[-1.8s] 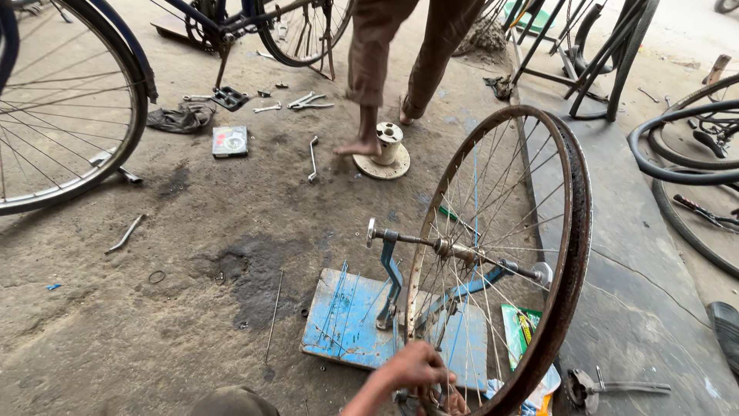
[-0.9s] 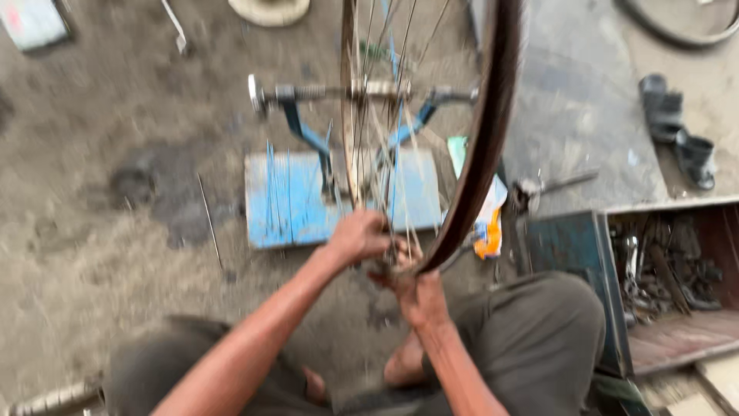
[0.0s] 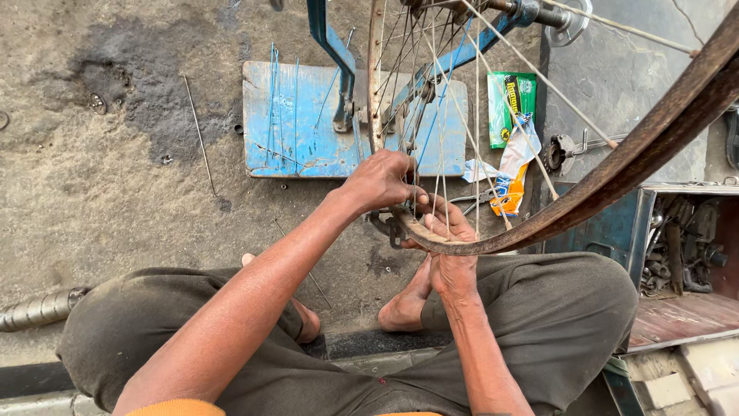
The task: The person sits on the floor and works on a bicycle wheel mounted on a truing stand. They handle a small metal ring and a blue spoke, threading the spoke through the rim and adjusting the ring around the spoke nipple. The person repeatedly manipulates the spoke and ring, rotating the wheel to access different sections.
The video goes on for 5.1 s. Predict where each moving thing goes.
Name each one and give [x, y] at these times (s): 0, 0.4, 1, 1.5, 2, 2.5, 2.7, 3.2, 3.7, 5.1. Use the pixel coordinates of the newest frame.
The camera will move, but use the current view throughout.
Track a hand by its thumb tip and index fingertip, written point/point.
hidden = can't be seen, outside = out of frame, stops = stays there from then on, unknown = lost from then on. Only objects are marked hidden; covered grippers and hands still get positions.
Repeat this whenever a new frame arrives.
rusty spoked bicycle wheel: [508, 64] [499, 48] [498, 7] outside [478, 2] outside [500, 23] [509, 61] [502, 73] [490, 70]
left hand: [423, 199]/[404, 188] [428, 195]/[414, 174] [420, 191]/[425, 181] [426, 160]/[414, 161] [426, 159]/[412, 167] [429, 159]/[411, 160] [421, 150]/[408, 148] [428, 150]/[407, 106] [421, 165]/[407, 124] [426, 144]/[408, 121]
right hand: [432, 217]/[427, 196] [429, 209]/[417, 200] [425, 193]/[419, 171] [406, 170]/[409, 146] [414, 174]/[410, 154] [425, 178]/[411, 160] [417, 185]/[411, 170] [411, 192]/[403, 181] [416, 180]/[415, 167] [587, 227]/[572, 204]

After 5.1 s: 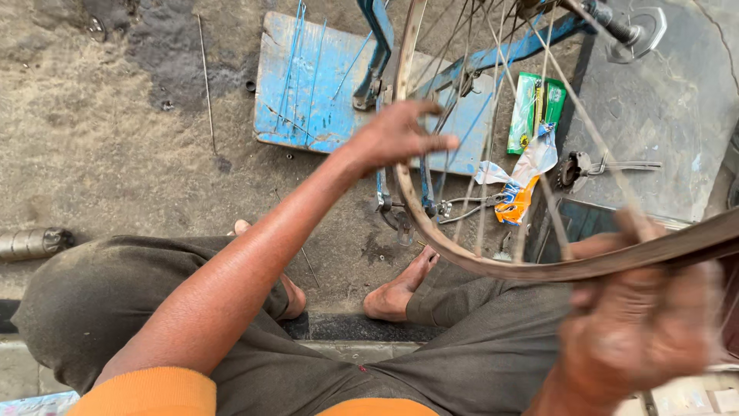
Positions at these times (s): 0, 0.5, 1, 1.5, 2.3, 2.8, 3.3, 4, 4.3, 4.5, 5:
rusty spoked bicycle wheel: [543, 69] [558, 56] [558, 56] [553, 42] [556, 68] [556, 68] [556, 68] [552, 81] [547, 81] [553, 73] [560, 74]
small metal ring spoke wrench: hidden hidden hidden hidden hidden hidden hidden hidden [510, 306] [503, 298] [464, 187]
left hand: [455, 138]/[438, 107] [380, 70]/[376, 79] [375, 74]/[374, 87] [376, 144]/[376, 160] [382, 169]/[377, 158] [384, 180]/[378, 162] [386, 184]/[380, 163] [391, 187]/[379, 162] [392, 184]/[380, 162] [394, 155]/[371, 139] [469, 163]/[450, 124]
right hand: [632, 269]/[612, 237] [415, 298]/[413, 282] [416, 297]/[417, 280] [708, 231]/[667, 211] [416, 292]/[413, 278] [417, 286]/[417, 273] [428, 286]/[429, 271] [476, 280]/[481, 257] [469, 290]/[486, 255] [472, 285]/[481, 266] [464, 204]/[476, 179]

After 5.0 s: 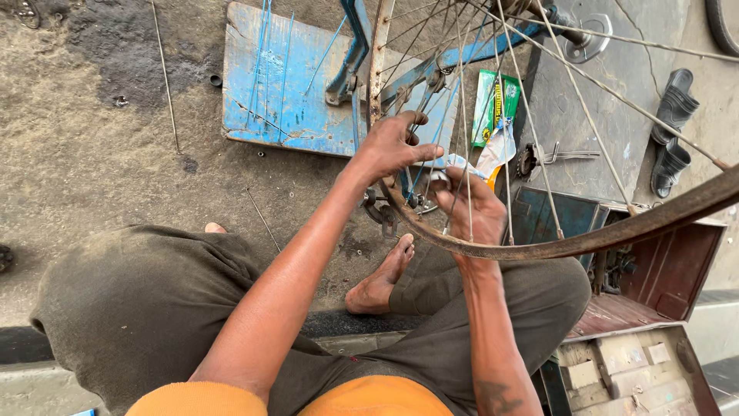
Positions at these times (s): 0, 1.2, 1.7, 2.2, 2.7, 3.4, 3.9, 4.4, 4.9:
small metal ring spoke wrench: [440, 178] [409, 194] [418, 178] [410, 183] [411, 199] hidden hidden [416, 207] hidden
left hand: [442, 155]/[421, 118] [417, 174]/[408, 177] [423, 160]/[410, 171] [426, 153]/[413, 163] [420, 193]/[419, 184] [423, 193]/[406, 182] [424, 180]/[413, 168] [425, 201]/[421, 194] [411, 181]/[394, 169]
right hand: [441, 195]/[450, 170] [422, 192]/[425, 176] [433, 176]/[433, 168] [422, 189]/[427, 173] [422, 198]/[426, 180] [427, 205]/[427, 189] [425, 187]/[414, 184] [438, 211]/[424, 183] [420, 200]/[413, 184]

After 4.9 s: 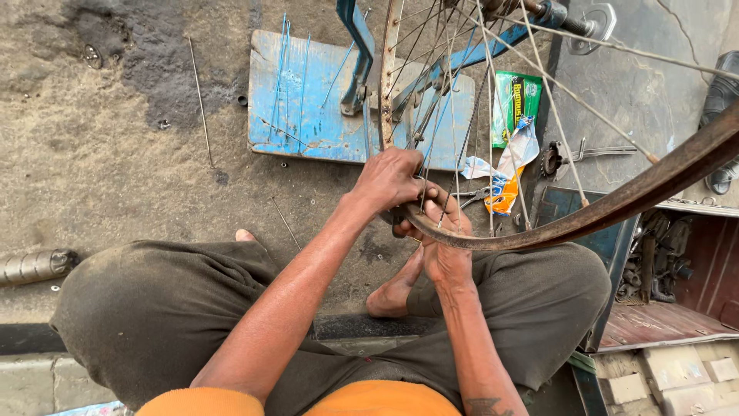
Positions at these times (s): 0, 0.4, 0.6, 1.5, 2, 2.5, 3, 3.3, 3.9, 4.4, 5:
rusty spoked bicycle wheel: [520, 64] [513, 41] [513, 31] [521, 51] [518, 72] [518, 82] [515, 82] [516, 80] [513, 73] [510, 62] [512, 55]
small metal ring spoke wrench: hidden hidden hidden hidden [414, 186] [455, 177] [476, 204] [461, 216] [471, 235] hidden hidden
left hand: [428, 186]/[410, 175] [434, 182]/[423, 173] [435, 188]/[433, 180] [414, 187]/[417, 158] [437, 137]/[413, 103] [436, 166]/[419, 126] [484, 180]/[449, 178] [444, 162]/[414, 142] [358, 72]/[357, 79] [355, 75]/[358, 84] [348, 60]/[353, 65]
right hand: [433, 203]/[428, 188] [436, 192]/[423, 184] [437, 187]/[421, 182] [422, 201]/[423, 178] [413, 198]/[416, 174] [463, 177]/[466, 164] [490, 205]/[489, 190] [472, 217]/[472, 202] [487, 227]/[478, 222] [573, 224]/[552, 222] [454, 270]/[450, 263]

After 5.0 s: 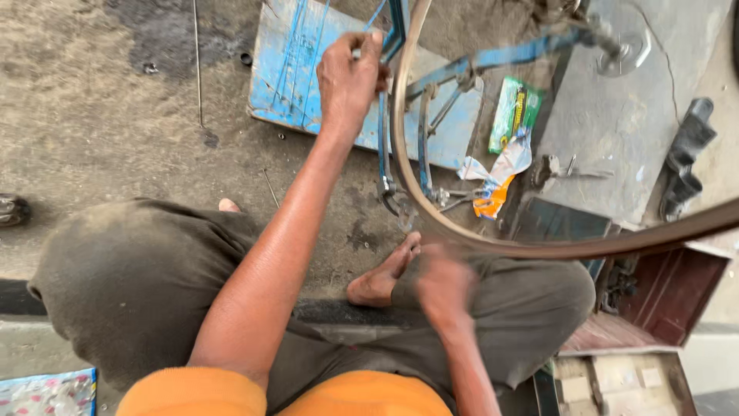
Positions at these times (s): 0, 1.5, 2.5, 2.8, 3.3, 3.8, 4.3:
rusty spoked bicycle wheel: [543, 64] [658, 139] [549, 90] [531, 88] [494, 81] [381, 55] [381, 55]
left hand: [376, 35]/[376, 43] [648, 224]/[678, 136] [593, 189]/[652, 105] [614, 192]/[677, 111] [593, 217]/[625, 160] [354, 237]/[379, 200] [365, 181]/[365, 144]
right hand: [442, 268]/[438, 260] [423, 192]/[416, 176] [417, 183]/[408, 173] [419, 183]/[409, 171] [405, 194]/[394, 185] stops

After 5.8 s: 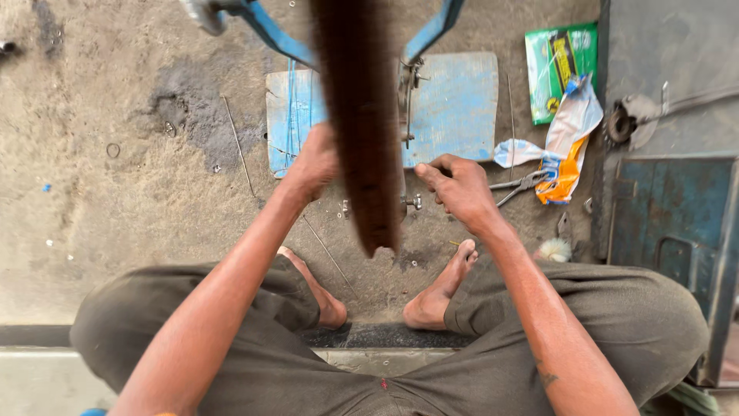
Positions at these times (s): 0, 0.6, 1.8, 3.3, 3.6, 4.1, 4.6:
rusty spoked bicycle wheel: [358, 75] [496, 40] [488, 27] [490, 25] [492, 27] [494, 23] [494, 32]
small metal ring spoke wrench: hidden [441, 169] [419, 157] [419, 185] [421, 186] [410, 187] [417, 188]
left hand: [370, 139]/[374, 124] [414, 133]/[400, 100] [396, 124]/[399, 143] [420, 129]/[401, 99] [423, 132]/[408, 100] stops
right hand: [425, 172]/[429, 179] [445, 170]/[448, 141] [434, 154]/[434, 138] [427, 196]/[434, 180] [428, 191]/[433, 168] [414, 192]/[410, 168] [409, 197]/[419, 180]

